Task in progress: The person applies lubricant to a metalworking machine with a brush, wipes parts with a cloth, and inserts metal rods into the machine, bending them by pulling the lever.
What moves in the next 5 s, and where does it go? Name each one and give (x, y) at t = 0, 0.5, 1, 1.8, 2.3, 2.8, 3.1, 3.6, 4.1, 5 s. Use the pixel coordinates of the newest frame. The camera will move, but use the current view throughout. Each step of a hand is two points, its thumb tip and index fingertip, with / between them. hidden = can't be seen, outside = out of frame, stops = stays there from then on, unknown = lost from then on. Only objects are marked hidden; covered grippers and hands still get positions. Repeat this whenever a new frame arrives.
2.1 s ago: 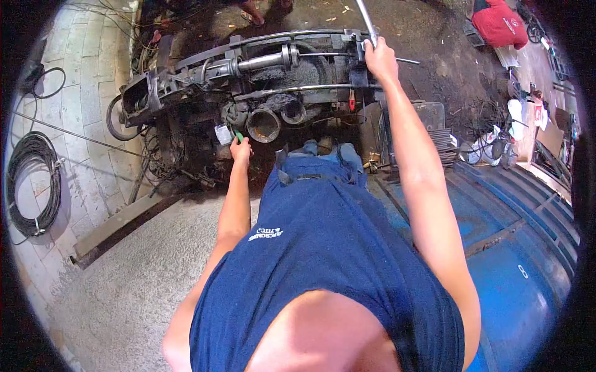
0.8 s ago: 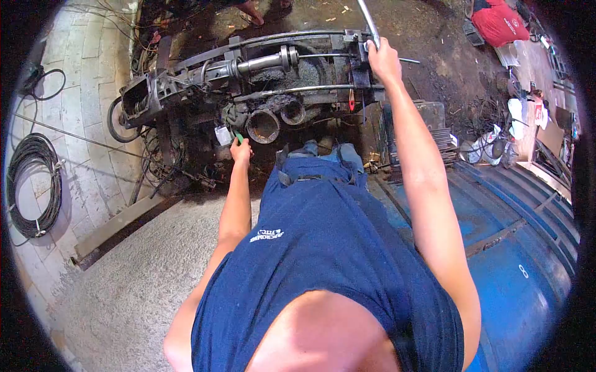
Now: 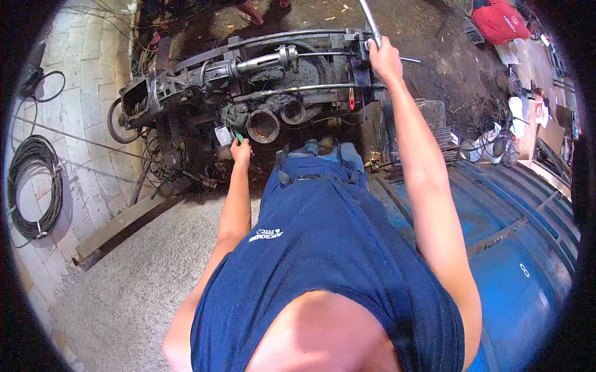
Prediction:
long silver lever bar: (379, 44) (379, 43) (380, 44) (383, 45) (383, 44) (384, 45) (385, 45) (386, 45) (385, 44) (392, 45)
left hand: (247, 139)/(239, 135) (247, 139)/(239, 135) (247, 140)/(240, 135) (247, 139)/(244, 136) (247, 140)/(239, 136) (247, 140)/(238, 136) (248, 140)/(239, 136) (248, 140)/(238, 135) (245, 138)/(238, 135) (254, 144)/(253, 145)

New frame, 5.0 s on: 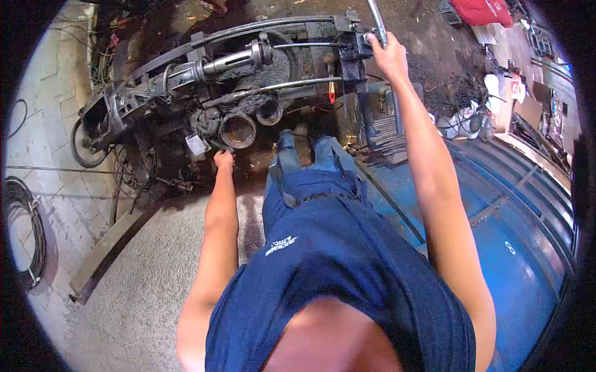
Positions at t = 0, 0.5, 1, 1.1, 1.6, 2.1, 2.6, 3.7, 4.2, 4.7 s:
long silver lever bar: (384, 39) (377, 36) (377, 40) (376, 36) (378, 37) (363, 31) (375, 34) (373, 17) (374, 14) (380, 40)
dark gray cloth: (206, 122) (206, 122) (206, 122) (206, 122) (206, 122) (206, 122) (206, 122) (206, 122) (179, 127) (293, 95)
left hand: (228, 148)/(227, 148) (236, 165)/(232, 163) (204, 114)/(198, 105) (225, 74)/(216, 65) outside outside outside (208, 137)/(198, 136) (177, 142)/(171, 139) (280, 119)/(265, 91)
right hand: (372, 35)/(381, 40) (370, 38)/(381, 35) (380, 66)/(387, 69) (384, 74)/(390, 80) (392, 76)/(391, 83) (392, 78)/(389, 82) (389, 76)/(390, 82) (383, 63)/(388, 71) (387, 70)/(400, 60) (302, 85)/(299, 79)

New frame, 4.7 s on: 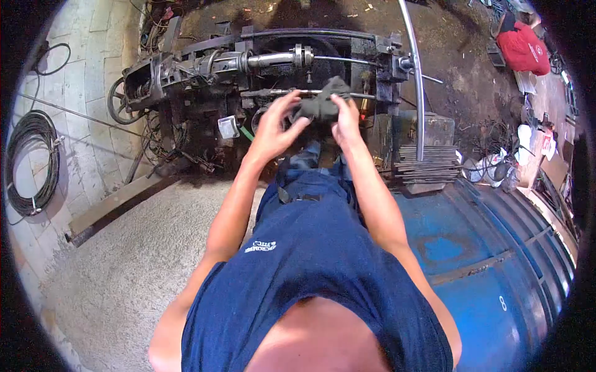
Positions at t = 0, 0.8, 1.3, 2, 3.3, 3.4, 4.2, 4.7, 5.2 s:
long silver lever bar: (417, 67) (417, 67) (417, 67) (417, 67) (413, 62) (411, 59) (399, 55) (397, 66) (400, 61)
dark gray cloth: (323, 102) (303, 78) (300, 77) (226, 130) (242, 111) stops
left hand: (306, 120)/(298, 92) (248, 171)/(234, 157) (242, 165)/(229, 154) (225, 136)/(220, 131) (333, 27)/(339, 7) (387, 13)/(401, 1) (385, 1)/(388, 2) outside (347, 17)/(349, 15)
right hand: (334, 95)/(333, 89) (304, 73)/(300, 73) (302, 73)/(302, 71) (258, 147)/(256, 124) (410, 94)/(412, 99) (409, 100)/(413, 109) (416, 108)/(414, 109) (409, 127)/(409, 134) (447, 112)/(446, 109)

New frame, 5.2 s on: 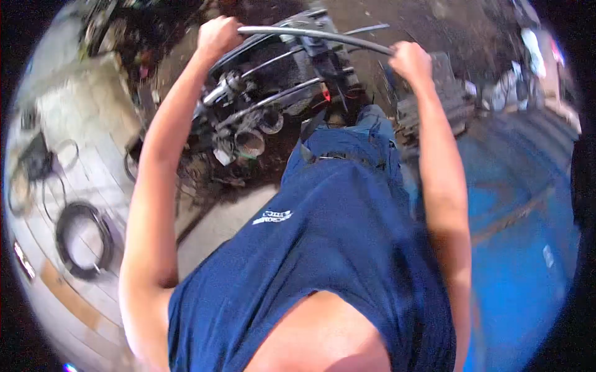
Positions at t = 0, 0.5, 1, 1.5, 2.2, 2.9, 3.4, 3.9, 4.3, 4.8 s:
long silver lever bar: (315, 34) (309, 42) (303, 37) (302, 29) stops
thin steel rod with threaded ends: (313, 45) (313, 45) (313, 45) (313, 45) (319, 42) (323, 38) (378, 29) (460, 39) hidden hidden
left hand: (236, 33)/(238, 29) (326, 126)/(325, 112) (249, 181)/(255, 168) (261, 177)/(267, 169) (291, 172)/(288, 166) (295, 179)/(291, 176) (302, 160)/(296, 156) (261, 56)/(294, 23) unknown
right hand: (396, 58)/(395, 55) outside (262, 82)/(275, 77) (370, 25)/(378, 14) (329, 46)/(325, 37) (336, 42)/(326, 36) (379, 31)/(376, 29) (467, 49)/(468, 44) unknown

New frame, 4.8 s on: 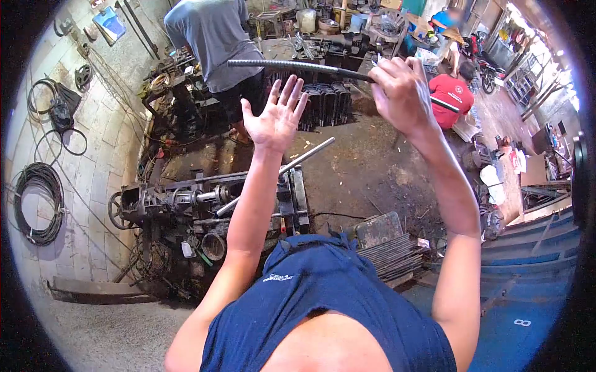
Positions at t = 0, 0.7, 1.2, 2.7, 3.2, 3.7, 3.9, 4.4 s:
thin steel rod with threaded ends: (359, 76) (420, 73) (384, 75) (381, 226) stops
left hand: (242, 99)/(281, 78) (204, 144)/(226, 120) (237, 122)/(269, 100) (340, 236)/(332, 237) (338, 234)/(331, 235) (343, 234)/(335, 234) (344, 234)/(338, 234) unknown
right hand: (374, 83)/(374, 77) (431, 71)/(427, 66) (420, 73)/(415, 71) (381, 222)/(382, 227) (381, 224)/(384, 229) (393, 247)/(395, 250) (387, 262)/(390, 264) (385, 260)/(388, 264)

